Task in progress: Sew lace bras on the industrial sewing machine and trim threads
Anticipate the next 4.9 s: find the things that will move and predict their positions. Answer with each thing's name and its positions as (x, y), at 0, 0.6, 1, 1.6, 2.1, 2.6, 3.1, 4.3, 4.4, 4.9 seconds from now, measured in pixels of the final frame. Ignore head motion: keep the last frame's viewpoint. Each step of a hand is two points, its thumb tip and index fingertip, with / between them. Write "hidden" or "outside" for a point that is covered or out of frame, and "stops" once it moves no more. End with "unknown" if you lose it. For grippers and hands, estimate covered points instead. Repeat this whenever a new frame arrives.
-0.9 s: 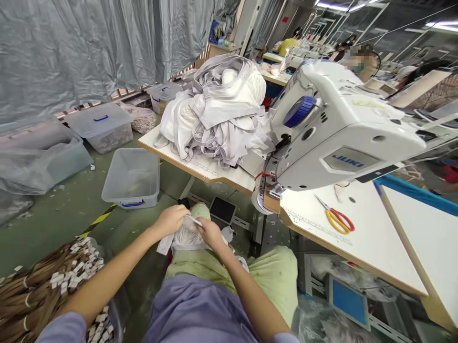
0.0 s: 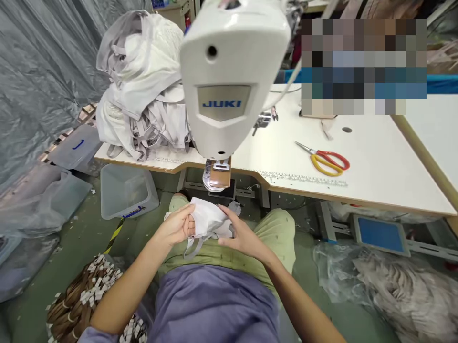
white lace bra: (206, 221) (218, 229) (222, 231) (222, 219) (227, 218) (229, 218) (230, 220) (215, 214) (216, 212) (222, 214)
red and yellow scissors: (323, 158) (323, 158) (323, 158) (323, 158) (323, 158) (323, 158) (323, 158) (299, 231) (269, 253) (246, 248)
left hand: (195, 205)/(196, 208) (218, 226)/(218, 227) (225, 227)/(224, 233) (230, 225)/(231, 228) (232, 226)/(230, 226) (232, 230)/(233, 229) (233, 230)/(233, 231) (227, 217)/(226, 219) (228, 218)/(226, 220) (228, 222)/(226, 223)
right hand: (217, 237)/(216, 209) (222, 226)/(223, 233) (228, 230)/(230, 237) (232, 223)/(229, 223) (252, 223)/(255, 224) (239, 229)/(240, 227) (237, 229)/(240, 228) (296, 234)/(294, 213) (275, 263)/(270, 231) (252, 266)/(245, 231)

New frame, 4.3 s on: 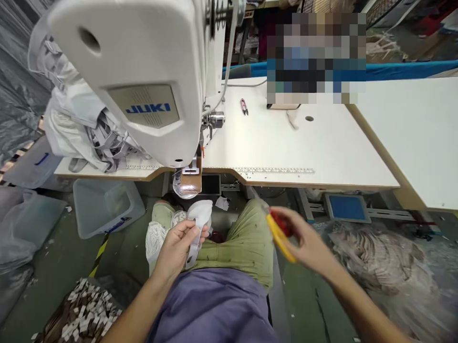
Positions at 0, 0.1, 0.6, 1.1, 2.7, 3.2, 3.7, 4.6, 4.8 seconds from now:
white lace bra: (190, 224) (191, 222) (197, 223) (203, 221) (198, 228) hidden hidden (190, 228) (190, 228)
red and yellow scissors: (276, 225) (250, 252) (230, 251) (231, 249) (290, 156) (298, 156) stops
pink thread snips: (244, 107) (244, 107) (244, 107) (244, 107) (244, 107) (244, 107) (237, 128) (224, 223) (211, 236)
left hand: (202, 226)/(202, 227) (203, 227)/(203, 228) (203, 231)/(203, 232) (207, 236)/(207, 232) (192, 238)/(191, 245) unknown
right hand: (272, 230)/(268, 210) (255, 264)/(246, 233) (233, 272)/(222, 237) (225, 253)/(221, 230) (287, 166)/(292, 158) (251, 111)/(253, 105) (233, 122)/(236, 122) (226, 220)/(227, 229) (206, 242)/(203, 243)

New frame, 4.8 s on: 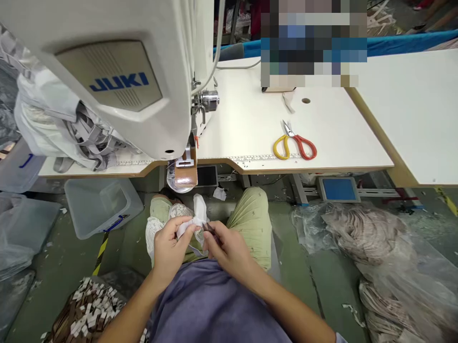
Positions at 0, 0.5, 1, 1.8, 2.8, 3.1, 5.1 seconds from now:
white lace bra: (188, 223) (190, 222) (192, 223) (190, 226) (190, 225) (191, 225) (176, 246)
left hand: (193, 226)/(190, 220) (194, 225)/(191, 220) (196, 227)/(193, 223) (195, 232)/(192, 228) (197, 233)/(196, 229) (198, 234)/(197, 231) (199, 253)/(201, 251)
right hand: (205, 236)/(202, 237) (204, 235)/(204, 244) (204, 234)/(206, 244) (206, 239)/(208, 242) (205, 238)/(207, 249) (206, 237)/(212, 251) unknown

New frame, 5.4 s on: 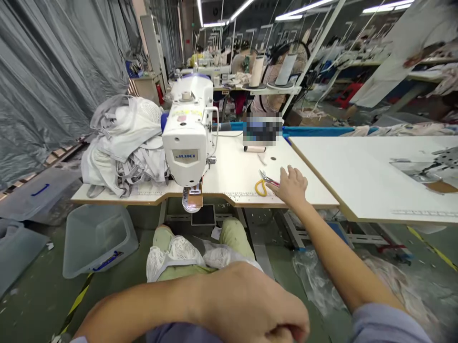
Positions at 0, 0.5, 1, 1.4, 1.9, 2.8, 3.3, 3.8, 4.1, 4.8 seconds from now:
white lace bra: (197, 257) (223, 275) (240, 269) (219, 237) (211, 217) (207, 212) (207, 211) (210, 214) (207, 210) (209, 210)
left hand: (277, 333)/outside (245, 244)/(241, 233) outside/(375, 342) (216, 210)/(209, 229) (197, 212)/(201, 209) (192, 201)/(193, 199) (191, 200)/(193, 200) (191, 202)/(193, 200) (188, 201)/(189, 200) (192, 203)/(194, 201)
right hand: (266, 179)/(276, 171) (246, 269)/(243, 280) outside/(330, 290) (218, 204)/(217, 215) (205, 192)/(209, 196) (203, 182)/(201, 188) (203, 181)/(200, 187) (201, 184)/(200, 189) (200, 185)/(199, 187) (203, 183)/(203, 187)

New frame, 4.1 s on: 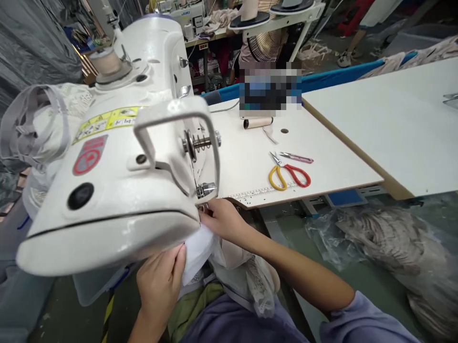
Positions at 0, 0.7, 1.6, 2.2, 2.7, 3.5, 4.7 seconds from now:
white lace bra: (215, 255) (218, 257) (217, 274) (222, 289) (222, 291) (221, 293) (227, 288)
left hand: (183, 249)/(184, 243) (190, 252)/(192, 247) (182, 263)/(188, 257) (199, 288)/(207, 294) (199, 296)/(204, 307) (197, 300)/(202, 307) (197, 295)/(208, 301)
right hand: (195, 211)/(196, 214) (199, 209)/(201, 214) (212, 226)/(216, 242) (229, 308)/(218, 314) (226, 319)/(222, 326) (224, 318)/(217, 320) (222, 316)/(219, 319)

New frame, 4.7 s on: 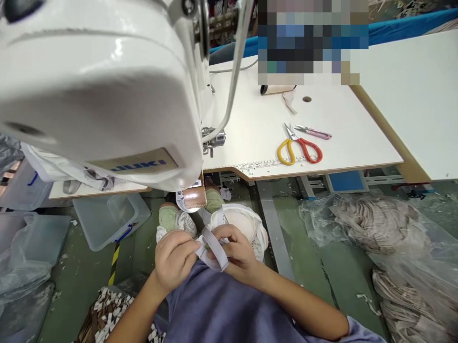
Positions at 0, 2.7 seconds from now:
white lace bra: (218, 238) (217, 205)
left hand: (190, 242)/(200, 246) (197, 213)/(202, 201)
right hand: (212, 258)/(208, 260) (253, 213)/(243, 209)

